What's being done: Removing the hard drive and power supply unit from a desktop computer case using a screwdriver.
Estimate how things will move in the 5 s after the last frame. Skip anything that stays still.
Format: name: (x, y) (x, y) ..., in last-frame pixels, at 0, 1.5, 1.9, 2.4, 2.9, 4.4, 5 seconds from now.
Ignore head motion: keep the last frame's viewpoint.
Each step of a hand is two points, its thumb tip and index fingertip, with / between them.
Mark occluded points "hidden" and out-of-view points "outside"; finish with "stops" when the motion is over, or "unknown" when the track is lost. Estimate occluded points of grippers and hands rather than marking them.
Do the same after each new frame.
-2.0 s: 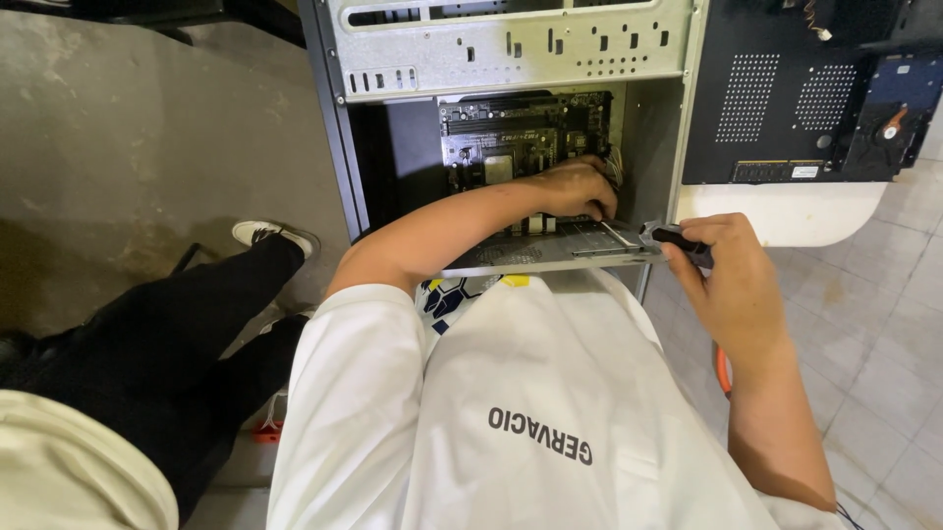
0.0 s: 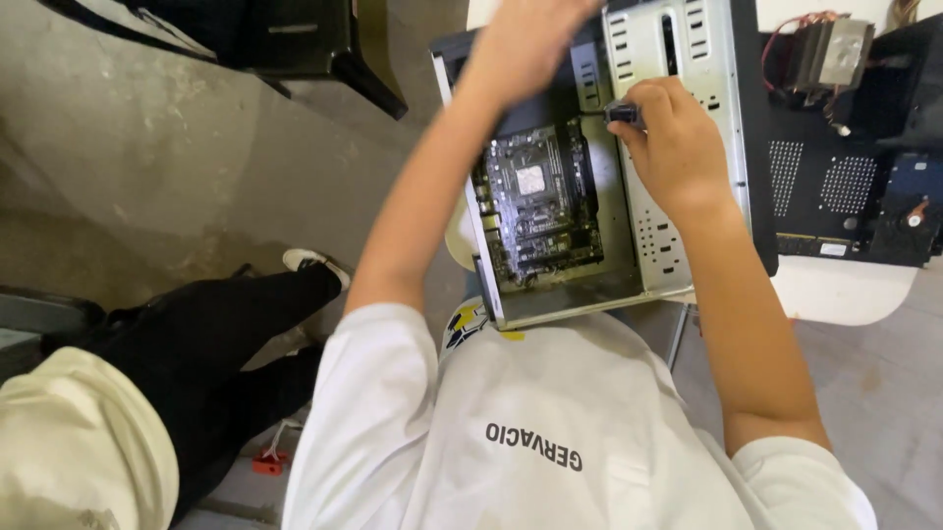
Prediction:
black-handled screwdriver: (619, 113) (604, 97) (610, 95) (614, 89) (610, 89) (593, 82) (597, 65)
right hand: (618, 121)/(635, 101) (594, 114)/(613, 98) (598, 111)/(612, 96) (607, 76)/(638, 68) (665, 103)/(632, 109) (608, 91)/(593, 69) (577, 88)/(612, 53)

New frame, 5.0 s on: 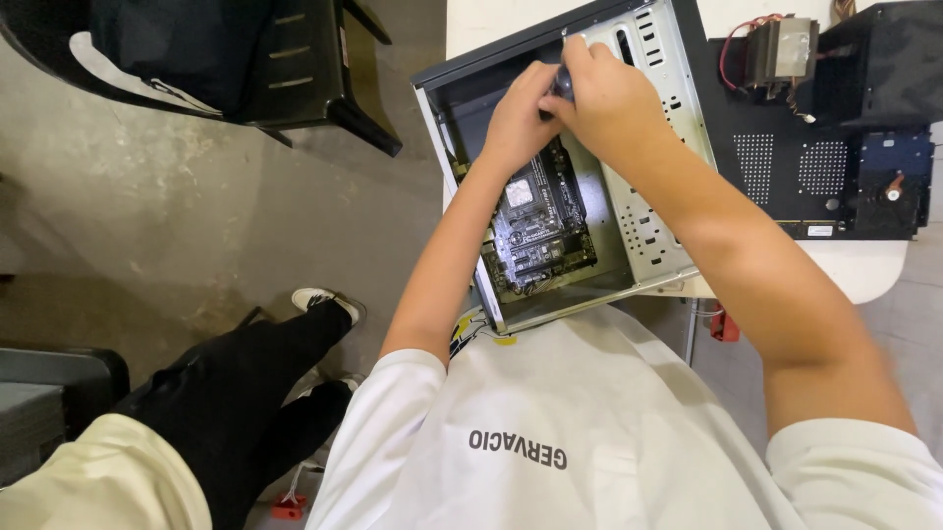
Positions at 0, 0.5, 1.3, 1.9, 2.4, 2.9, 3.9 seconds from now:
black-handled screwdriver: (561, 84) (573, 76) (581, 80) (717, 106) (861, 149) (892, 169) (904, 201)
left hand: (559, 114)/(574, 83) (569, 114)/(570, 81) (542, 127)/(548, 130) (548, 157)/(548, 121) (557, 165)/(543, 116) (574, 172)/(543, 116) (552, 157)/(540, 141)
right hand: (547, 106)/(574, 71) (550, 92)/(577, 54) (575, 96)/(574, 58) (717, 119)/(772, 79) (866, 171)/outside (921, 192)/outside outside

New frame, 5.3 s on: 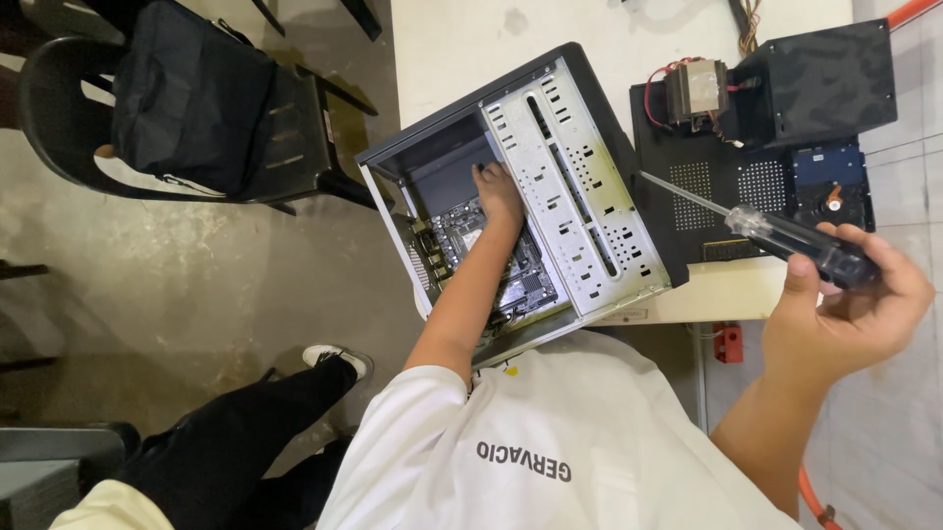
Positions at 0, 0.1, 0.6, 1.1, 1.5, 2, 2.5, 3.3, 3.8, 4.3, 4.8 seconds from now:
black-handled screwdriver: (772, 234) (770, 234) (782, 236) (773, 234) (806, 243) outside (935, 338) (861, 171) (435, 173) (433, 177) (429, 180)
left hand: (513, 201)/(498, 167) (514, 202)/(499, 163) (508, 209)/(491, 167) (515, 198)/(493, 166) (502, 191)/(495, 174) (617, 129)/(629, 124) (699, 183)/(712, 185) (604, 152)/(625, 128) (445, 208)/(444, 196) (450, 198)/(443, 180) (454, 202)/(442, 179)
right hand: (800, 246)/(873, 245) (797, 246)/(870, 243) (809, 255)/(884, 252) (802, 255)/(871, 247) (846, 268)/(917, 262) outside outside (907, 204)/outside (435, 174)/(436, 142) (429, 174)/(429, 148) (427, 180)/(425, 153)

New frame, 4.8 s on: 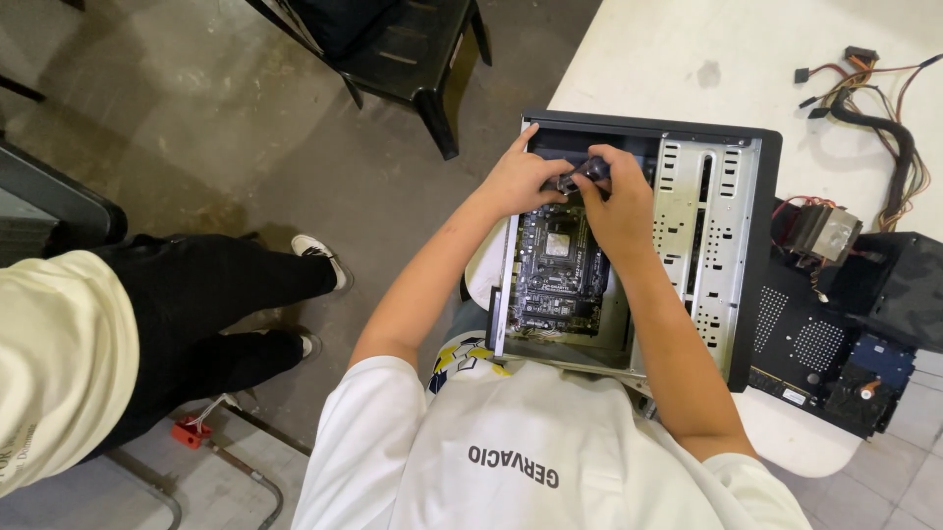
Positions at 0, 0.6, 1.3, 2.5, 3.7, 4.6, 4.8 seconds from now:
black-handled screwdriver: (579, 175) (573, 179) (559, 177) (559, 158) (570, 158) (566, 152) (564, 150)
left hand: (566, 202)/(568, 175) (566, 204)/(564, 182) (574, 199)/(574, 158) (561, 174)/(567, 133) (560, 176)/(566, 143) (564, 181)/(563, 141) (555, 179)/(570, 124)
right hand: (577, 173)/(594, 149) (574, 174)/(590, 152) (565, 177)/(567, 162) (577, 162)/(563, 127) (559, 162)/(566, 138) (556, 155)/(568, 124) (554, 159)/(582, 132)

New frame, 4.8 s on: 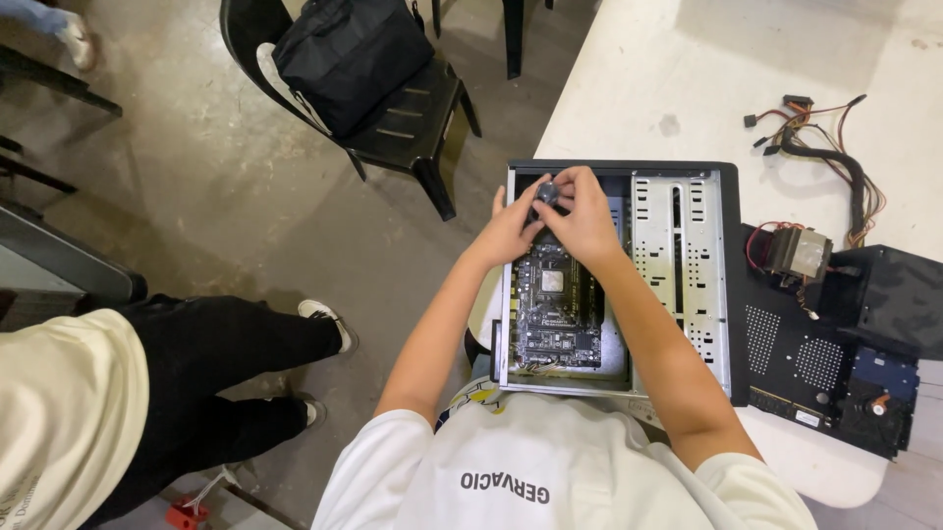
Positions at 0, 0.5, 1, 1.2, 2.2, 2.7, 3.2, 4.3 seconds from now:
black-handled screwdriver: (544, 197) (535, 200) (550, 198) (553, 196) outside outside outside (564, 352)
left hand: (541, 225)/(548, 177) (547, 224)/(542, 194) (545, 227)/(544, 191) (540, 218)/(542, 189) (738, 269)/(739, 275) (759, 326)/(758, 335) (749, 342)/(759, 336) (511, 336)/(521, 330)
right hand: (536, 205)/(559, 181) (527, 206)/(532, 181) (536, 201)/(550, 173) (540, 197)/(555, 170) outside outside outside (558, 362)/(561, 336)

